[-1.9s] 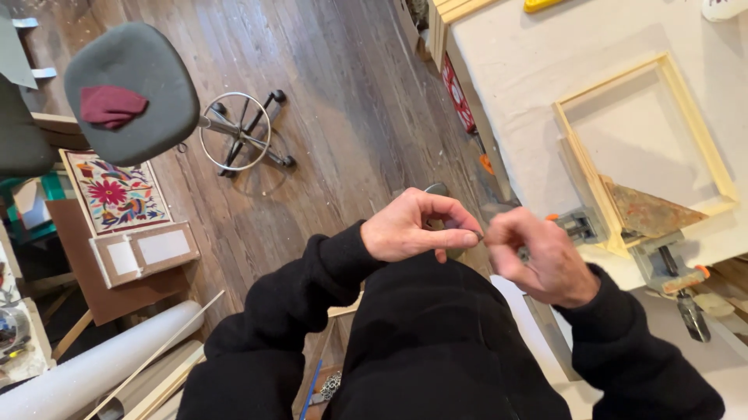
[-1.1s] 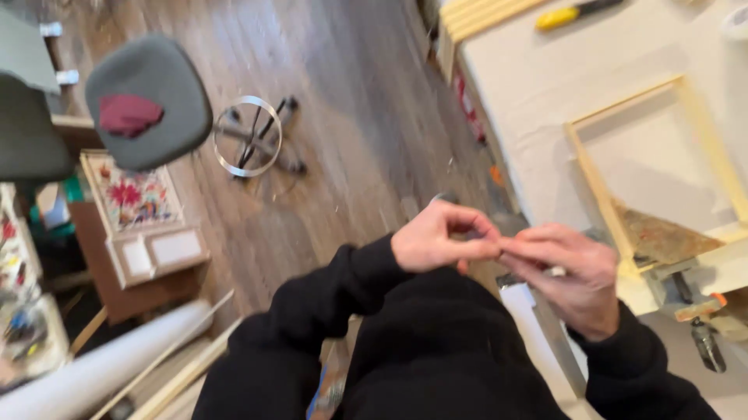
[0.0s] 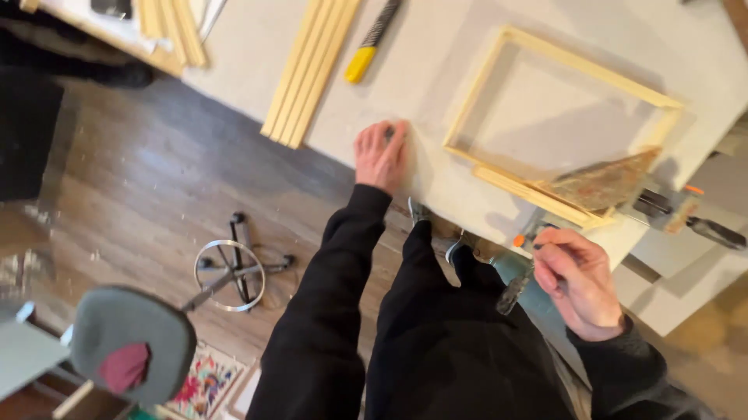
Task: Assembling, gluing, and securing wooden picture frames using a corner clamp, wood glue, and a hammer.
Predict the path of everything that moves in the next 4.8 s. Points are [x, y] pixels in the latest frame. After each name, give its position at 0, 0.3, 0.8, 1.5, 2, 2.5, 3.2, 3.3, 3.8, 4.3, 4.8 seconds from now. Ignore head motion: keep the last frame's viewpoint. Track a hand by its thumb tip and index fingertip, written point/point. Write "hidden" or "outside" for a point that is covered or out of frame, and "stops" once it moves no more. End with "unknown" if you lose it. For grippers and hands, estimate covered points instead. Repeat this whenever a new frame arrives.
hammer with wooden handle: [736, 18] [736, 18] outside outside [650, 168] [636, 164] [633, 165] [640, 169] [648, 253] [633, 250] [673, 273]
small strip of metal nails: [389, 133] [399, 116] stops
left hand: [402, 147]/[401, 122] [563, 254]/[571, 242] [593, 232]/[598, 225] [597, 206]/[603, 200] [595, 204]/[599, 196] [595, 205]/[598, 196] [594, 203]/[599, 195] [594, 202]/[599, 195] [592, 203]/[596, 199] stops
right hand: [546, 250]/[537, 244] [575, 261]/[574, 254] [664, 202]/[668, 192] [728, 160]/outside [613, 196]/[637, 190] [607, 196]/[633, 189] [611, 195]/[633, 188] [625, 202]/[644, 192] [638, 302]/[659, 264] [633, 300]/[649, 262] [667, 318]/[694, 285]

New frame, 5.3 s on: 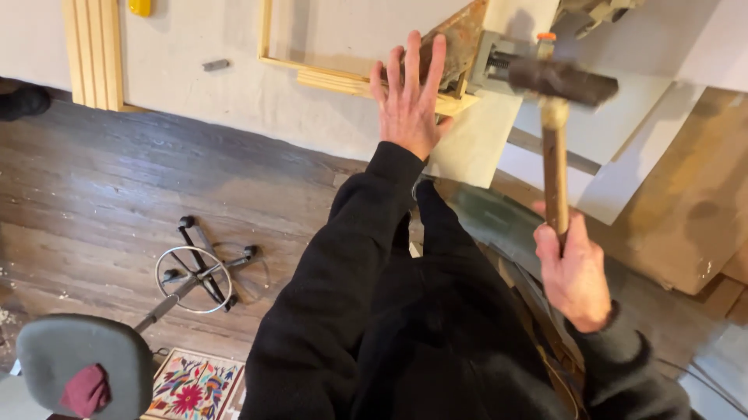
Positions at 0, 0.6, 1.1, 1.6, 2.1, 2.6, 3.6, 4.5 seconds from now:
hammer with wooden handle: [555, 157] [517, 156] [525, 159] [533, 143] outside outside stops
black clamp screw handle: [579, 86] [579, 86] [579, 86] [579, 86] [579, 86] [550, 99] [573, 94] [576, 81]
left hand: [452, 117]/[436, 38] [446, 117]/[433, 42] [446, 117]/[434, 43] [442, 121]/[431, 46] [409, 201]/[359, 173] [410, 200]/[396, 217] [376, 203]/[400, 220] [425, 136]/[357, 102]
right hand: [545, 229]/[546, 207] [520, 216]/[527, 204] [525, 214]/[532, 205] [538, 197]/[543, 188] outside [537, 121]/[559, 118] [566, 109]/[581, 86] [603, 87]/[606, 64]

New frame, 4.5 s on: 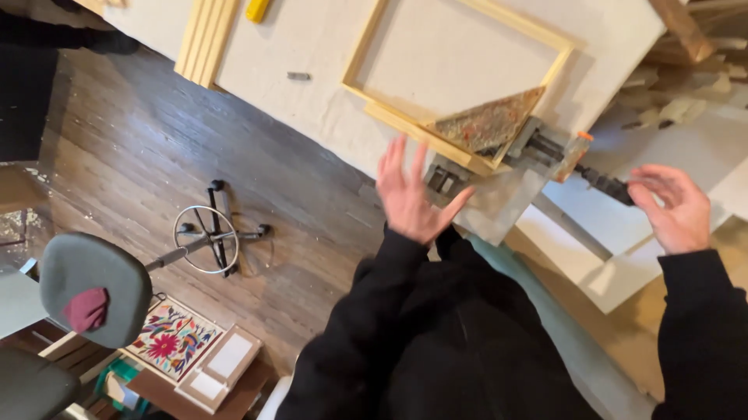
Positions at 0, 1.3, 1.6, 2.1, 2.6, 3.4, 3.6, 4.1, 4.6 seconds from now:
rectangular wooden picture frame: [456, 64] [456, 64] [474, 75] [447, 30] [256, 111] [23, 264] [6, 266] [18, 264] [40, 266]
stained triangular block: [491, 124] [435, 60] [438, 42] stops
black clamp screw handle: [610, 186] [606, 152] [606, 152] [606, 152] hidden hidden hidden hidden hidden
left hand: [463, 191]/[415, 147] [435, 102]/[423, 48] [461, 135]/[440, 123] [410, 90]/[406, 51] [139, 117]/[73, 43] outside outside outside outside
right hand: [634, 195]/[643, 176] [590, 82]/[604, 59] [585, 51]/[589, 37] outside [276, 37]/outside outside outside outside [1, 189]/outside

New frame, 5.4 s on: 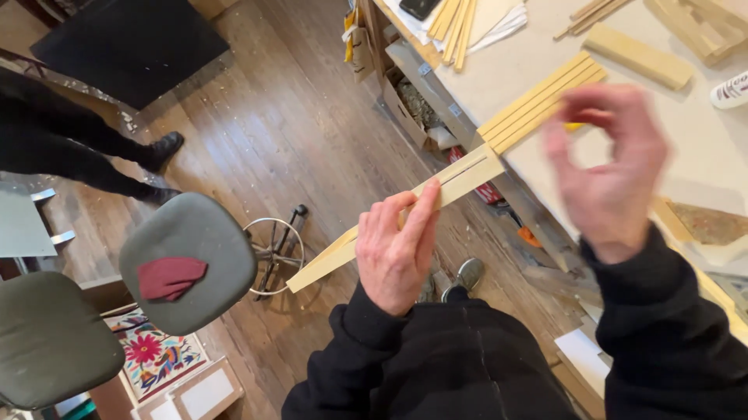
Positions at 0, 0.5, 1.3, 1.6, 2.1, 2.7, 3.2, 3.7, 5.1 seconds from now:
rectangular wooden picture frame: [395, 219] [414, 145] [416, 151] [461, 132] outside outside outside stops
L-shaped wooden frame half: [532, 92] [532, 92] [532, 92] [532, 92] [532, 92] [532, 92] [532, 92] [532, 92] [539, 126]
left hand: [436, 211]/[435, 178] [323, 146]/[319, 114] [329, 137]/[330, 111] [370, 111]/[369, 85] outside [517, 112]/[520, 108] [488, 146]/[492, 141] [359, 161]/[392, 144] [515, 145]/[517, 131]
right hand: [547, 131]/[567, 111] [536, 234]/[492, 226] [542, 268]/[508, 222] [563, 237]/[542, 202] [695, 112]/[682, 87] outside [705, 88]/[692, 85] [483, 184]/[479, 188] [604, 220]/[596, 207]

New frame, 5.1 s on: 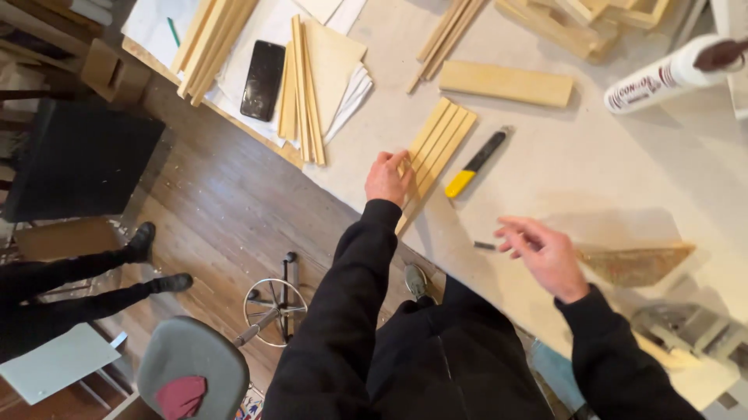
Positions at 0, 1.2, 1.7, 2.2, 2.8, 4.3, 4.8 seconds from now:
wooden sanding block: [506, 84] [485, 54] [335, 291] [318, 296] [317, 296] [449, 211] [373, 285]
L-shaped wooden frame half: [415, 149] [222, 317] [208, 401] [219, 413] [213, 412] outside [230, 410]
left hand: [406, 170]/[403, 153] [229, 254]/[238, 259] [266, 333]/[269, 317] [275, 352]/[275, 342] [267, 365]/[267, 352] [257, 386]/[244, 363] [275, 373]/[278, 357]
right hand: [508, 236]/[497, 220] [483, 91]/[482, 58] [338, 308]/[312, 319] [313, 311]/[288, 323] [318, 314]/[289, 318] [450, 262]/[417, 248] [347, 326]/[320, 328]

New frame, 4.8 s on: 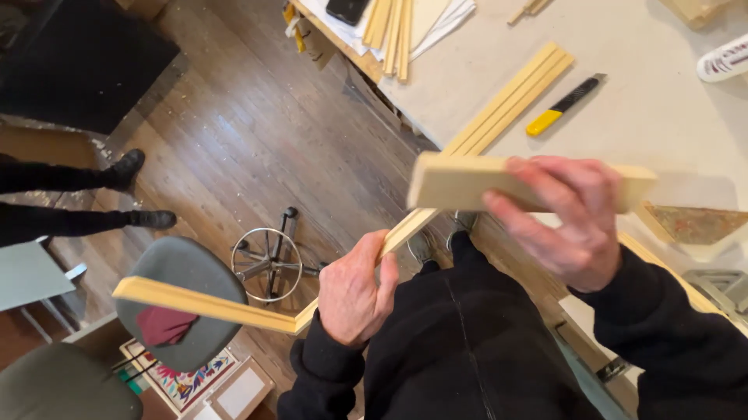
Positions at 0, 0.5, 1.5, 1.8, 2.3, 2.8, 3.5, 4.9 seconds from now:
wooden sanding block: [528, 184] [531, 187] [688, 229] [684, 238] [676, 218] [659, 205] [573, 202] [495, 205]
L-shaped wooden frame half: [345, 278] [358, 265] [483, 112] [481, 86] [481, 93] stops
L-shaped wooden frame half: [500, 99] [500, 99] [500, 99] [500, 99] [526, 99] [465, 132] [270, 202] [362, 288]
left hand: [392, 256]/[393, 243] [404, 251]/[405, 234] [517, 72]/[514, 62] [512, 42]/[508, 34] [517, 117]/[518, 98] [467, 141]/[474, 114] [302, 136]/[301, 146] [404, 255]/[409, 243]
right hand: [482, 224]/[472, 211] [492, 213]/[489, 206] [677, 258]/[701, 235] [672, 259]/[693, 234] [664, 242]/[682, 211] [651, 231]/[668, 197] [567, 233]/[577, 196] [472, 246]/[451, 233]

